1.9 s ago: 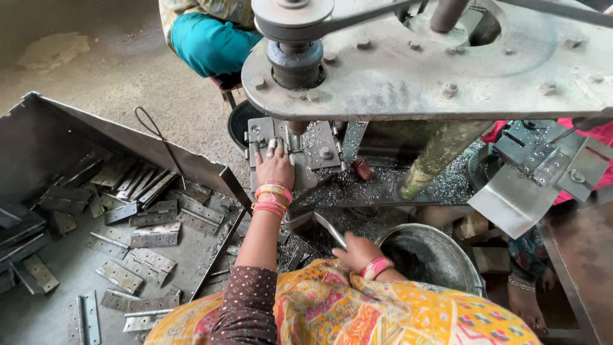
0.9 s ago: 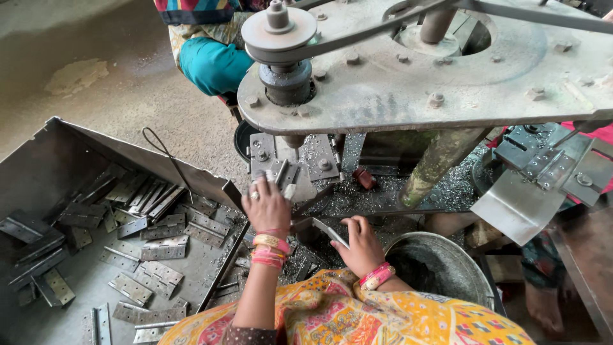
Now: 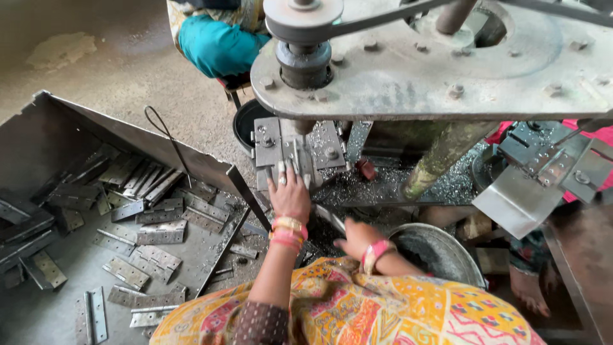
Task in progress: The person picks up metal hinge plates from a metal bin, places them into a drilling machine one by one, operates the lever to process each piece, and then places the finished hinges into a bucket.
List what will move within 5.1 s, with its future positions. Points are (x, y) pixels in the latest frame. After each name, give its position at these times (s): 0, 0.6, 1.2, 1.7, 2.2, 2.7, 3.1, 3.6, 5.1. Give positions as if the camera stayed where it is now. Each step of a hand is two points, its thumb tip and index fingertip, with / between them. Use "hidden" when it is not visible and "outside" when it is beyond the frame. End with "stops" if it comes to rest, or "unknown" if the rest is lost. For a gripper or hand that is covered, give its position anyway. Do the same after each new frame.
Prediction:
bent metal drill lever: (331, 219) (330, 221) (330, 221) (333, 216) (344, 222) (340, 209) (342, 218) (335, 219) (334, 219)
steel hinge: (296, 159) (295, 157) (296, 146) (296, 139) (296, 130) (296, 130) (296, 130) (296, 130) hidden
steel hinge: (159, 301) (159, 301) (159, 301) (159, 301) (157, 294) (155, 288) (173, 234) (294, 170) (301, 147)
left hand: (300, 183)/(295, 175) (300, 182)/(296, 173) (300, 172)/(297, 167) (297, 170)/(295, 165) (292, 179)/(287, 173) (163, 290)/(168, 276) (162, 247)/(166, 229) (304, 194)/(287, 177) (303, 170)/(299, 166)
right hand: (339, 246)/(351, 234) (336, 248)/(350, 235) (337, 246)/(349, 237) (337, 240)/(352, 231) (350, 245)/(365, 239) (350, 232)/(364, 223) (348, 237)/(361, 230) (338, 244)/(352, 231) (340, 245)/(354, 235)

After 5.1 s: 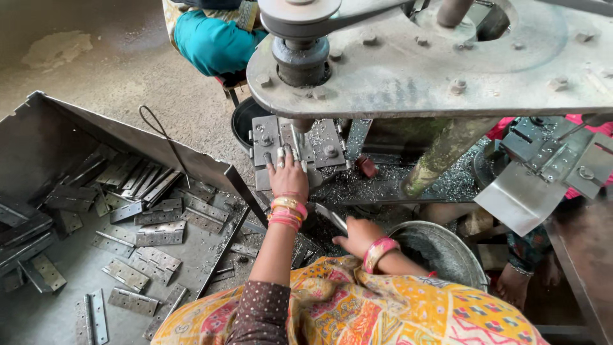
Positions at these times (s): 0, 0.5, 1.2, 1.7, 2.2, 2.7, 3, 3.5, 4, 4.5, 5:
bent metal drill lever: (332, 218) (331, 220) (332, 218) (330, 215) (331, 215) (332, 227) (331, 216) (333, 215) (334, 215) (345, 219) (345, 203)
steel hinge: (296, 147) (295, 142) (306, 174) (292, 154) (299, 171) (297, 159) (293, 147) (296, 145) (296, 140) (294, 125) (294, 125)
left hand: (300, 169)/(296, 166) (293, 167)/(292, 163) (304, 201)/(298, 188) (293, 162)/(290, 155) (305, 197)/(292, 183) (303, 186)/(294, 178) (297, 170)/(292, 161) (301, 172)/(297, 167) (296, 166)/(294, 162) (277, 178)/(274, 167) (149, 277)/(133, 282)
right hand: (339, 244)/(352, 233) (336, 244)/(352, 234) (335, 224)/(347, 201) (337, 223)/(348, 201) (337, 228)/(344, 207) (343, 250)/(351, 237) (339, 239)/(351, 230) (339, 241)/(354, 230) (338, 241)/(353, 230) (353, 243)/(368, 237) (354, 225)/(372, 218)

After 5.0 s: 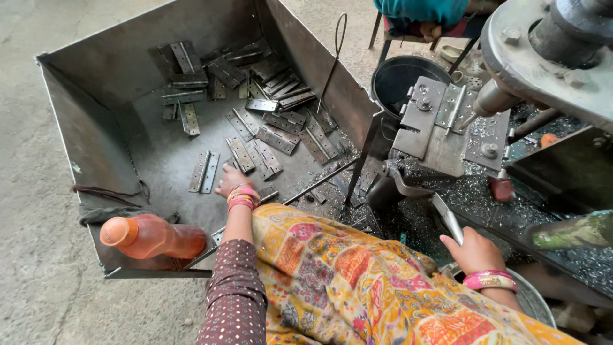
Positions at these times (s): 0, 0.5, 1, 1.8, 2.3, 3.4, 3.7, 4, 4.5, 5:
bent metal drill lever: (444, 213) (444, 216) (445, 216) (436, 220) (429, 217) (435, 213) (430, 216) (421, 227) (427, 227) (420, 235)
steel hinge: (231, 172) (231, 170) (232, 172) (237, 167) (451, 132) (470, 143) (468, 139) (470, 140) (468, 128) (471, 127)
left hand: (241, 173)/(228, 169) (243, 178)/(217, 170) (241, 183)/(218, 176) (239, 175)/(229, 174) (398, 166)/(410, 139) (420, 168)/(421, 160) (421, 170)/(422, 160) (421, 169)/(421, 158) (422, 163)/(421, 154) (428, 154)/(428, 148)
right hand: (442, 238)/(463, 242) (441, 240)/(461, 245) (441, 238)/(460, 243) (433, 241)/(450, 244) (424, 239)/(441, 242) (425, 230)/(444, 233) (424, 238)/(442, 241) (418, 256)/(432, 254) stops

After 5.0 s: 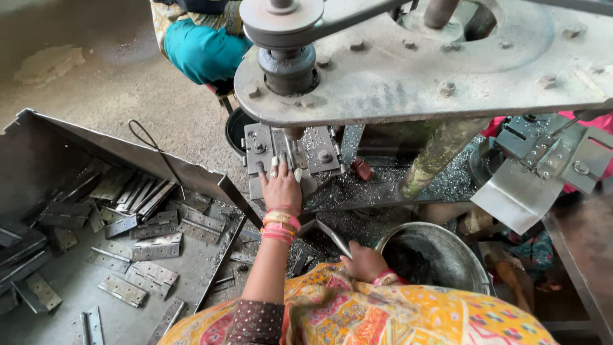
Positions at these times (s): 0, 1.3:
bent metal drill lever: (331, 236) (323, 218)
steel hinge: (286, 149) (307, 190)
left hand: (291, 172)/(289, 166) (298, 201)/(296, 196)
right hand: (341, 255)/(352, 244) (330, 222)/(344, 200)

